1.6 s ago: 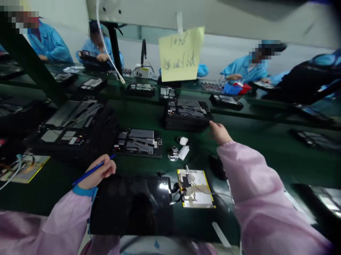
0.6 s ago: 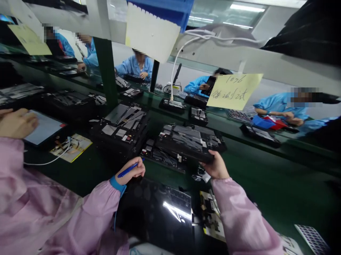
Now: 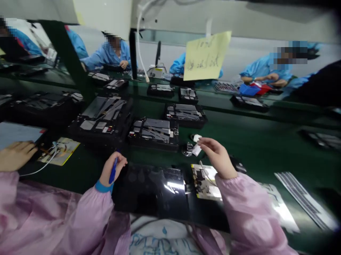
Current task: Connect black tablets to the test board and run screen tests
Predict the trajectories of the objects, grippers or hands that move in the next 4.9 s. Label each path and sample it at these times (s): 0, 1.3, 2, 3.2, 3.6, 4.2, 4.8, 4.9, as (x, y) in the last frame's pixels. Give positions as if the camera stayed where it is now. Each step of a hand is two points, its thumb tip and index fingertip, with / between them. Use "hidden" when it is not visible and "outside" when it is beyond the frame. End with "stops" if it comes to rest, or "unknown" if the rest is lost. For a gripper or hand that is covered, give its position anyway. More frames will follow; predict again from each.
black tablet: (150, 191) (156, 187) (158, 192) (156, 197) (156, 196) (158, 192) stops
blue pen: (113, 171) (120, 164) (123, 166) (116, 167) (116, 166) (118, 165) stops
clear protective film: hidden hidden hidden (152, 196) (152, 190) (195, 213) (162, 204) (162, 204)
left hand: (127, 160)/(121, 163) (134, 157)/(129, 162) (136, 161)/(130, 164) (130, 156)/(129, 162) (131, 155)/(129, 162) (134, 158)/(129, 163) stops
right hand: (199, 146)/(199, 142) (161, 221)/(153, 201) (151, 223)/(143, 205) (137, 167)/(135, 162) (139, 177)/(140, 179) (222, 184)/(223, 186) outside/(128, 245) outside/(133, 243)

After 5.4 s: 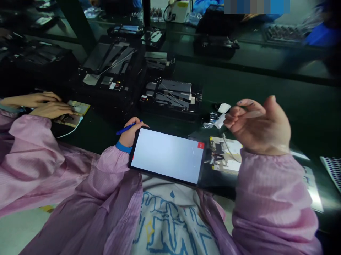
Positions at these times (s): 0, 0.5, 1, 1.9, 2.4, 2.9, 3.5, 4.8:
clear protective film: (221, 149) (213, 145) hidden hidden hidden hidden hidden hidden
white charging cable: (232, 154) (232, 154) (232, 154) (232, 154) (232, 154) (232, 154) (232, 154) (277, 162)
left hand: (144, 122)/(139, 127) (144, 124)/(138, 128) (142, 123)/(137, 129) (139, 120)/(137, 127) (140, 121)/(137, 126) (139, 122)/(135, 127) (140, 123)/(136, 126) (128, 131)/(131, 129)
right hand: (267, 95)/(241, 107) (256, 99)/(235, 108) (155, 171)/(151, 152) (200, 161)/(212, 139) (196, 173)/(211, 155) (194, 176)/(208, 158) (197, 182)/(210, 163) (225, 152)/(221, 148)

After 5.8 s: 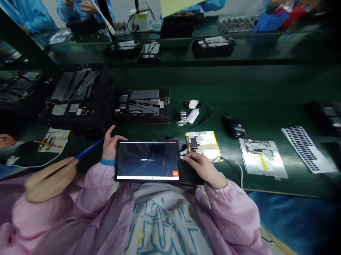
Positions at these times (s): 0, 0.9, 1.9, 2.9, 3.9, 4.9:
white charging cable: (222, 157) (225, 156) (225, 155) (221, 156) (224, 155) (226, 147)
thin black cable: (200, 124) (200, 124) (200, 124) (200, 124) (200, 124) (206, 120)
left hand: (109, 140)/(109, 134) (121, 133)/(118, 134) (123, 133)/(118, 133) (121, 130)/(122, 132) (125, 135)/(125, 135) (125, 133)/(124, 132)
right hand: (184, 156)/(184, 161) (184, 157)/(184, 164) (184, 161)/(183, 167) (187, 159)/(184, 160) (186, 169)/(185, 162) (182, 141)/(184, 139)

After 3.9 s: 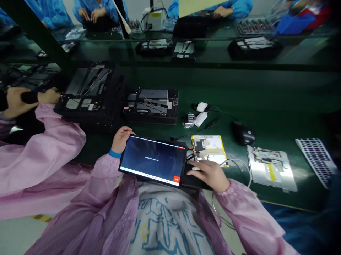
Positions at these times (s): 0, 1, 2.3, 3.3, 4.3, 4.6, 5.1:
thin black cable: (209, 125) (214, 123) (207, 130) (204, 132) stops
right hand: (189, 171)/(188, 163) (188, 142)/(190, 141) (188, 165)/(191, 168) (187, 229)/(179, 217) (144, 216)/(133, 191) (193, 164)/(190, 160) (184, 164)/(184, 162)

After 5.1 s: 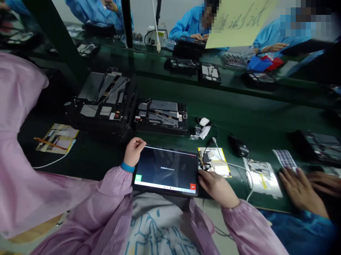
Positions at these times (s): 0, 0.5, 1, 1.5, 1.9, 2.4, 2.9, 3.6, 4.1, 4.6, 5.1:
black tablet: (166, 170) (168, 175) (170, 175) (172, 172) (173, 171) (172, 174) (172, 171) (173, 168) (172, 170) stops
right hand: (200, 176)/(197, 174) (182, 179)/(192, 157) (181, 197)/(184, 175) (184, 194)/(179, 184) (184, 194)/(180, 188) (208, 166)/(205, 161) (207, 162)/(201, 162) (212, 155)/(214, 140) (209, 158)/(206, 150) (206, 160)/(203, 156) (206, 172)/(207, 159)

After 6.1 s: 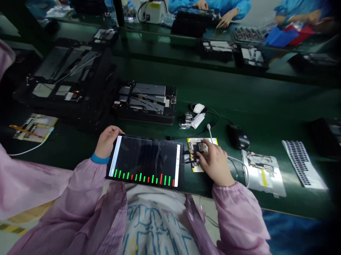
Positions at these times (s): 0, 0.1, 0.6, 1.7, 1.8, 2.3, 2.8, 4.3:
black tablet: (144, 161) (145, 161) (145, 161) (153, 183) (156, 167) (144, 159) (149, 161) (147, 160)
blue pen: hidden hidden hidden hidden hidden hidden (94, 141) (107, 153)
left hand: (120, 129)/(121, 132) (120, 129)/(121, 132) (121, 129)/(120, 131) (101, 192)/(104, 186) (103, 169)/(97, 165) (119, 133)/(115, 128) (126, 140)/(125, 131) (119, 145)/(112, 146)
right hand: (198, 152)/(202, 140) (198, 152)/(200, 140) (200, 151)/(196, 145) (193, 169)/(190, 163) (194, 166)/(191, 163) (201, 162)/(190, 159) (197, 160)/(186, 161) (194, 162)/(192, 161)

